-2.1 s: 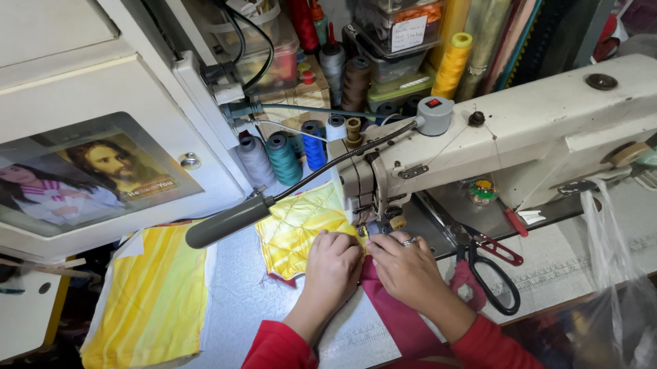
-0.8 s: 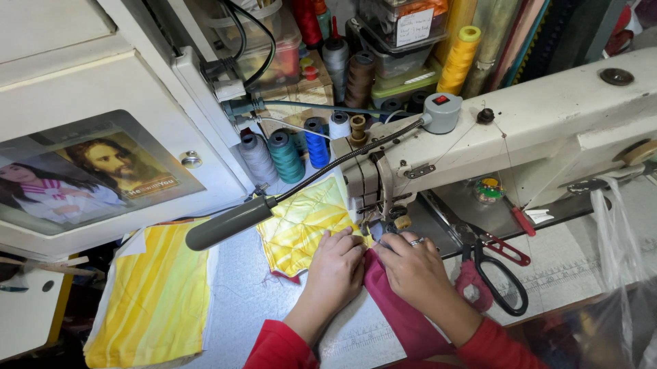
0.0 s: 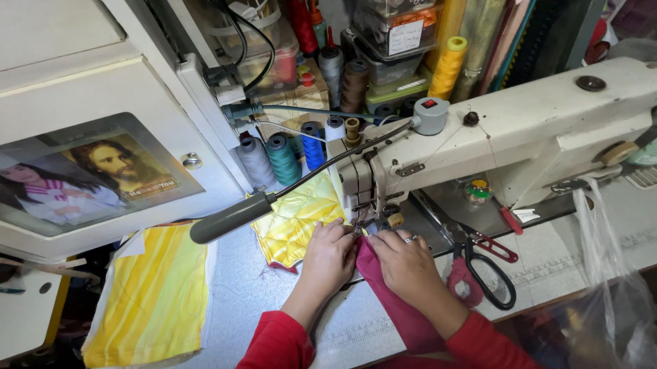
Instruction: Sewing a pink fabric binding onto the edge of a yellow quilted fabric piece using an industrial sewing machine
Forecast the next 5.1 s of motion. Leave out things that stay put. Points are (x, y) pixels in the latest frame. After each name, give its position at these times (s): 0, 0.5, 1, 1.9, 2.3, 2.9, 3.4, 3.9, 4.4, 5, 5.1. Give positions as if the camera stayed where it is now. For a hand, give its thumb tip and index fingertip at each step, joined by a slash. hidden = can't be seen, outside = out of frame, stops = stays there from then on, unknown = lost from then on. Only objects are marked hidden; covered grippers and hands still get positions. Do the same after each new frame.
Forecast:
yellow quilted fabric piece: (298, 220) (301, 229) (297, 235) (315, 285) (314, 283) (328, 287) stops
pink fabric binding strip: (397, 307) (405, 315) (385, 276) (372, 251) (371, 249) (382, 282) (399, 300) (404, 320) (402, 331) (389, 328) (389, 329)
left hand: (356, 246)/(356, 238) (285, 276)/(293, 256) (296, 279)/(296, 285) (338, 252)/(335, 260) (316, 256)/(320, 261) (337, 266)/(335, 266) (403, 348)/(398, 333) outside/(425, 353) outside/(424, 356) outside outside
right hand: (383, 257)/(370, 238) (378, 273)/(380, 250) (396, 309)/(387, 277) (359, 287)/(355, 252) (351, 285)/(360, 261) (374, 300)/(382, 266) (409, 352)/(416, 318) outside/(429, 350) (440, 355)/(434, 335) (402, 308)/(384, 298) (399, 307)/(383, 298)

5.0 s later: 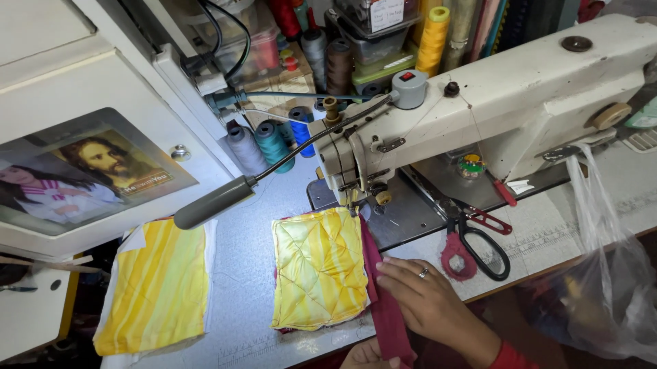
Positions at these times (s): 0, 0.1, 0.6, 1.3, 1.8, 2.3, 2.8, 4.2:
yellow quilted fabric piece: (320, 270) (320, 270) (317, 267) (313, 236) (323, 240) (320, 258) (324, 259) (326, 262)
pink fabric binding strip: (386, 311) (385, 312) (380, 304) (382, 311) (378, 315) (366, 319) (375, 319) (376, 315)
left hand: (401, 362)/(410, 352) (401, 363)/(412, 353) (376, 328)/(358, 282) (328, 234)/(316, 248) (344, 234)/(345, 248) (349, 260)/(353, 267) (360, 274)/(356, 284) (364, 283)/(371, 277)
right hand: (397, 290)/(378, 281) (394, 289)/(377, 281) (393, 288)/(381, 282) (383, 277)/(377, 282) (355, 274)/(350, 272) (377, 308)/(359, 287) (387, 316)/(365, 295) (380, 324)/(374, 316)

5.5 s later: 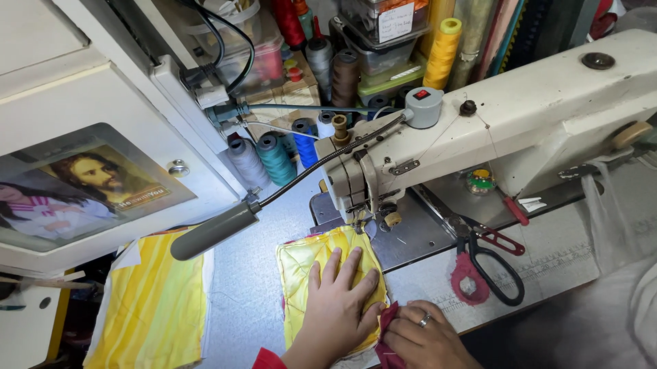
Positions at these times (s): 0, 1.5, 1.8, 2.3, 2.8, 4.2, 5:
yellow quilted fabric piece: (328, 290) (322, 265) (320, 265) (321, 266) (317, 262) (321, 259) (317, 263)
pink fabric binding strip: (387, 343) (390, 334) (390, 314) (387, 317) (386, 315) (387, 334) (394, 331)
left hand: (381, 306)/(375, 274) (382, 300)/(374, 287) (360, 293)/(360, 292) (366, 304)/(370, 298) (348, 287)/(356, 283) (355, 313)/(366, 304) (364, 304)/(358, 303)
right hand: (388, 346)/(384, 336) (407, 332)/(381, 315) (417, 334)/(389, 323) (408, 338)/(388, 331) (414, 340)/(386, 331) (409, 346)/(384, 332) (377, 293)/(376, 291)

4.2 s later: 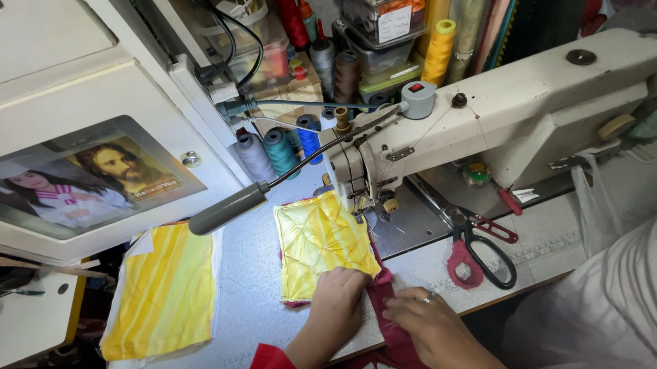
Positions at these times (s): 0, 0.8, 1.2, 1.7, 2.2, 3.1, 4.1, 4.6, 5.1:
pink fabric binding strip: (387, 316) (394, 314) (396, 312) (396, 314) (392, 325) (400, 321) (400, 310) stops
left hand: (357, 296)/(367, 288) (365, 286)/(360, 286) (330, 283)/(333, 275) (324, 293)/(328, 284) (329, 305)/(330, 305) (324, 304)/(326, 306) (364, 283)/(361, 282) (364, 285)/(368, 284) (362, 277)/(367, 277)
right hand: (408, 327)/(384, 314) (377, 278)/(377, 277) (381, 275)/(379, 275) (382, 287)/(382, 288) (372, 302)/(360, 294) (378, 291)/(368, 281) (386, 273)/(402, 276) (401, 294)/(399, 279) (433, 342)/(437, 317)

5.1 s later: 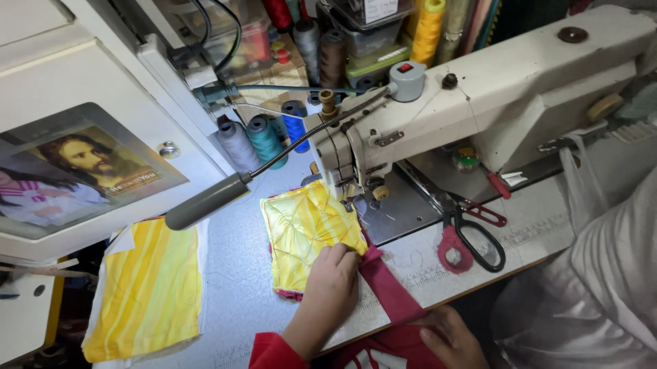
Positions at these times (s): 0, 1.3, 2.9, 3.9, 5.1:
pink fabric binding strip: (393, 295) (388, 315) (388, 320) (389, 315) (387, 302)
left hand: (353, 265)/(358, 265) (358, 260)/(357, 264) (364, 265)/(357, 264) (363, 259)/(363, 256) (363, 258)/(363, 253)
right hand: (425, 326)/(428, 301) outside/(400, 364) outside/(389, 336) (409, 359)/(395, 350) (384, 270)/(372, 253)

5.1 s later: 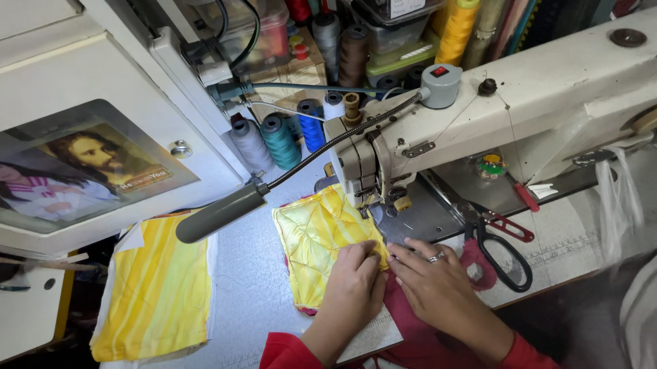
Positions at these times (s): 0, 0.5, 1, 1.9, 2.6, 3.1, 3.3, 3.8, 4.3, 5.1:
yellow quilted fabric piece: (326, 246) (326, 243) (319, 224) (319, 218) (318, 220) (319, 217) (319, 220) (318, 219) (318, 215) (315, 210)
pink fabric binding strip: (404, 316) (406, 314) (414, 311) (388, 286) (398, 300) (390, 282) (387, 279) (382, 272) (381, 265) (404, 294)
left hand: (382, 270)/(382, 264) (382, 266)/(380, 255) (374, 252)/(368, 239) (372, 248)/(363, 237) (370, 248)/(360, 243) (370, 248)/(361, 239) (370, 249)/(360, 241) (364, 246)/(361, 235) (363, 240)/(356, 233) (354, 242)/(360, 236)
right hand: (402, 281)/(390, 263) (401, 280)/(385, 262) (392, 257)/(380, 245) (388, 314)/(392, 294) (393, 273)/(387, 259) (412, 300)/(394, 267) (402, 292)/(386, 245) (397, 285)/(382, 243) (389, 265)/(382, 236) (397, 248)/(379, 237)

